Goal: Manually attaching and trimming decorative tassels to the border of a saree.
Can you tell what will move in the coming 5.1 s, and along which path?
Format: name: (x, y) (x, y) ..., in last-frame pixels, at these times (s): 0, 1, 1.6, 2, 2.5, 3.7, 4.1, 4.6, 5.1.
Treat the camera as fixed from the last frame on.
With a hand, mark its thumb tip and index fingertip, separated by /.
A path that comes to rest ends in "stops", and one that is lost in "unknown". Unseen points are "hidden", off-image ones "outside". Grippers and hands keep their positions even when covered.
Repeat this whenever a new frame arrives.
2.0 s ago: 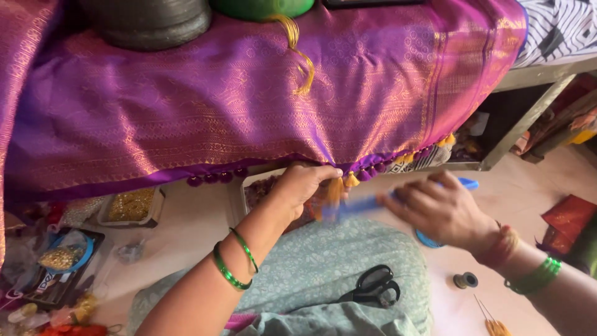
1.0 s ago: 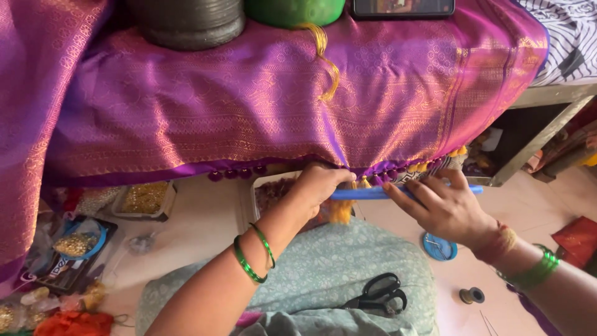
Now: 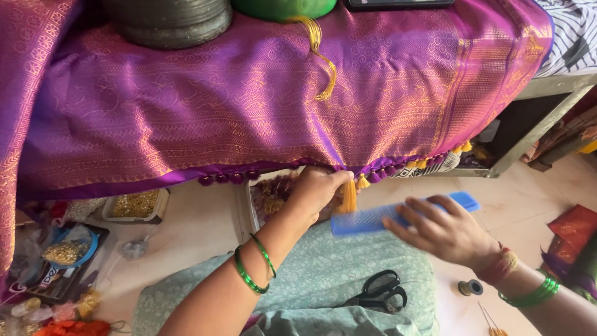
blue plastic comb: (401, 215) (348, 274) stops
yellow silk thread bundle with needle: (348, 198) (351, 198) (343, 223) (352, 214) (344, 204) (350, 212) (347, 192) (348, 230) (347, 200)
left hand: (351, 174)/(354, 175) (346, 191)/(344, 187) (358, 185)/(361, 188) (354, 181)/(355, 185) (354, 181)/(355, 184) (355, 181)/(361, 185) (342, 177)/(347, 178) (350, 185)/(359, 189) (348, 180)/(356, 184)
right hand: (409, 226)/(384, 219) (364, 181)/(351, 183) (360, 204)/(337, 201) (353, 245)/(335, 246) (375, 232)/(364, 214) (369, 222)/(365, 213) (576, 203)/(570, 204) (350, 222)/(332, 194) (359, 209)/(354, 199)

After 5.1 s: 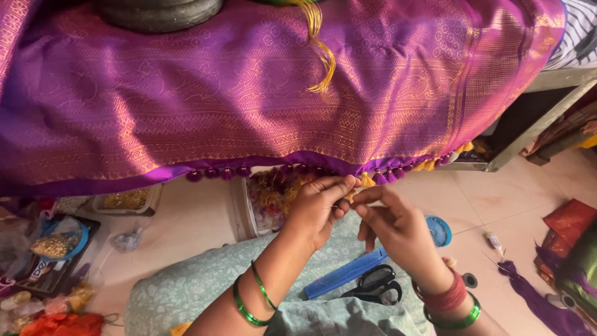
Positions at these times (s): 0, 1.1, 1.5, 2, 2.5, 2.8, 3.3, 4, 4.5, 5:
yellow silk thread bundle with needle: (347, 200) (334, 216) (335, 206) (335, 212) (335, 217) (331, 212) (331, 215) hidden hidden (330, 209)
left hand: (349, 179)/(357, 183) (359, 187)/(354, 197) (352, 183)/(352, 191) (340, 178)/(342, 176) (348, 185)/(348, 188) (344, 185)/(347, 185) (344, 184)/(348, 183) (345, 183)/(350, 180) (348, 182)/(349, 182) (342, 181)/(344, 182)
right hand: (360, 210)/(355, 199) (376, 179)/(365, 171) (371, 174)/(357, 164) (338, 169)/(333, 161) (354, 170)/(350, 162) (370, 188)/(367, 179) (375, 190)/(374, 182) (359, 192)/(363, 175) (357, 187)/(357, 169) (389, 200)/(380, 184)

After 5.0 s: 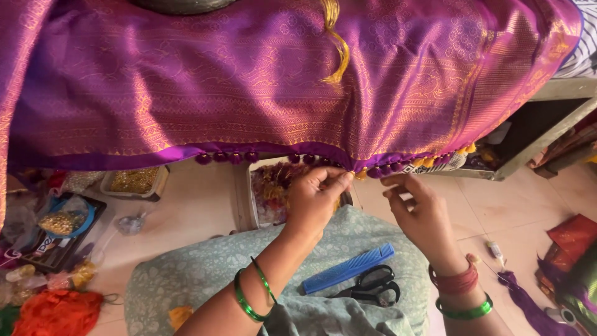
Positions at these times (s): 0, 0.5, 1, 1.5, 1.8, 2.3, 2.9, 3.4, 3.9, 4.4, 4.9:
yellow silk thread bundle with needle: (336, 203) (343, 201) (341, 202) (339, 203) (338, 203) (343, 202) (348, 201) (354, 192) (352, 189) (356, 194) (359, 199)
left hand: (350, 175)/(352, 177) (357, 177)/(360, 177) (352, 178)/(348, 176) (351, 176)/(350, 175) (353, 183)/(354, 183) (352, 178)/(347, 178) (360, 177)/(362, 175) (346, 168)/(345, 179) (353, 173)/(348, 174) (368, 181)/(365, 177) (358, 175)/(358, 174)
right hand: (395, 198)/(388, 181) (382, 185)/(374, 175) (367, 166)/(355, 163) (349, 165)/(337, 156) (363, 189)/(358, 175) (346, 162)/(335, 155) (373, 174)/(373, 173) (367, 171)/(363, 173) (363, 173)/(361, 173) (382, 185)/(378, 179) (377, 176)/(372, 165)

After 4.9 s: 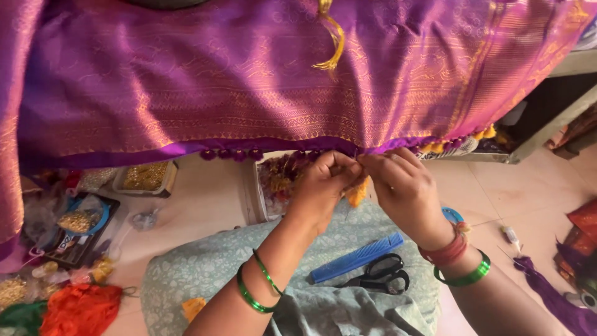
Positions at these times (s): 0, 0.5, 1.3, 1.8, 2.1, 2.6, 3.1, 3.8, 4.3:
yellow silk thread bundle with needle: (357, 191) (355, 189) (354, 182) (353, 178) (356, 192) (349, 179) (348, 186) (350, 183) (344, 174)
left hand: (356, 167)/(356, 165) (359, 173)/(360, 171) (369, 185)/(364, 183) (366, 192)/(364, 183) (354, 185)/(371, 165) (343, 169)/(346, 157) (347, 166)/(348, 162) (346, 155)/(341, 160) (362, 170)/(357, 166)
right hand: (373, 167)/(367, 156) (376, 171)/(372, 163) (376, 178)/(374, 170) (376, 166)/(376, 163) (371, 179)/(368, 171) (381, 171)/(377, 165) (378, 171)/(376, 166) (392, 173)/(374, 165) (375, 162)/(375, 155)

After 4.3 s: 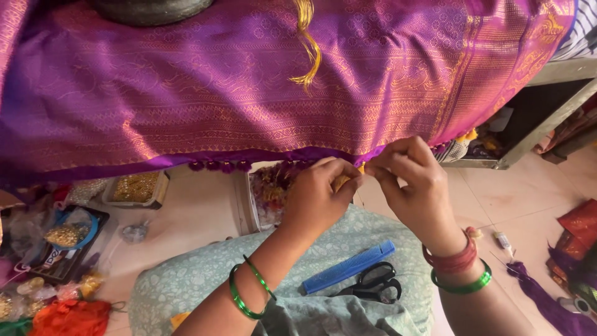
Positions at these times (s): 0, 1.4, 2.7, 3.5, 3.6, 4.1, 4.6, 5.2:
black-handled scissors: (368, 287) (368, 287) (368, 287) (406, 291) (413, 293) (422, 231) (438, 220) (440, 193)
yellow silk thread bundle with needle: (341, 183) hidden (343, 182) (342, 189) (342, 187) (347, 178) (334, 168) (342, 180)
left hand: (360, 180)/(354, 175) (359, 172)/(356, 175) (346, 188)/(344, 188) (347, 177)/(345, 177) (347, 170)/(346, 172) (333, 174)/(329, 177) (333, 152)/(314, 144) (345, 163)/(352, 160)
right hand: (373, 171)/(372, 164) (372, 170)/(366, 163) (363, 228)/(355, 223) (435, 299)/(422, 289) (440, 308)/(424, 298) (433, 262)/(437, 257) (441, 250)/(450, 248) (450, 233)/(464, 207)

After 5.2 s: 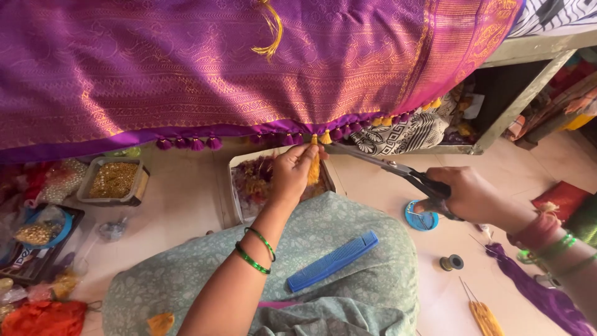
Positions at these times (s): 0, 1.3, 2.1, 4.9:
black-handled scissors: (403, 171) (392, 240) (339, 293) (339, 293)
yellow silk thread bundle with needle: (313, 166) (281, 203) (257, 218) hidden
left hand: (315, 149)/(322, 147) (282, 190)/(289, 190) (243, 193)/(257, 191) (225, 173)/(229, 181)
right hand: (415, 210)/(429, 186) (402, 263)/(403, 248) (290, 251)/(278, 251) unknown

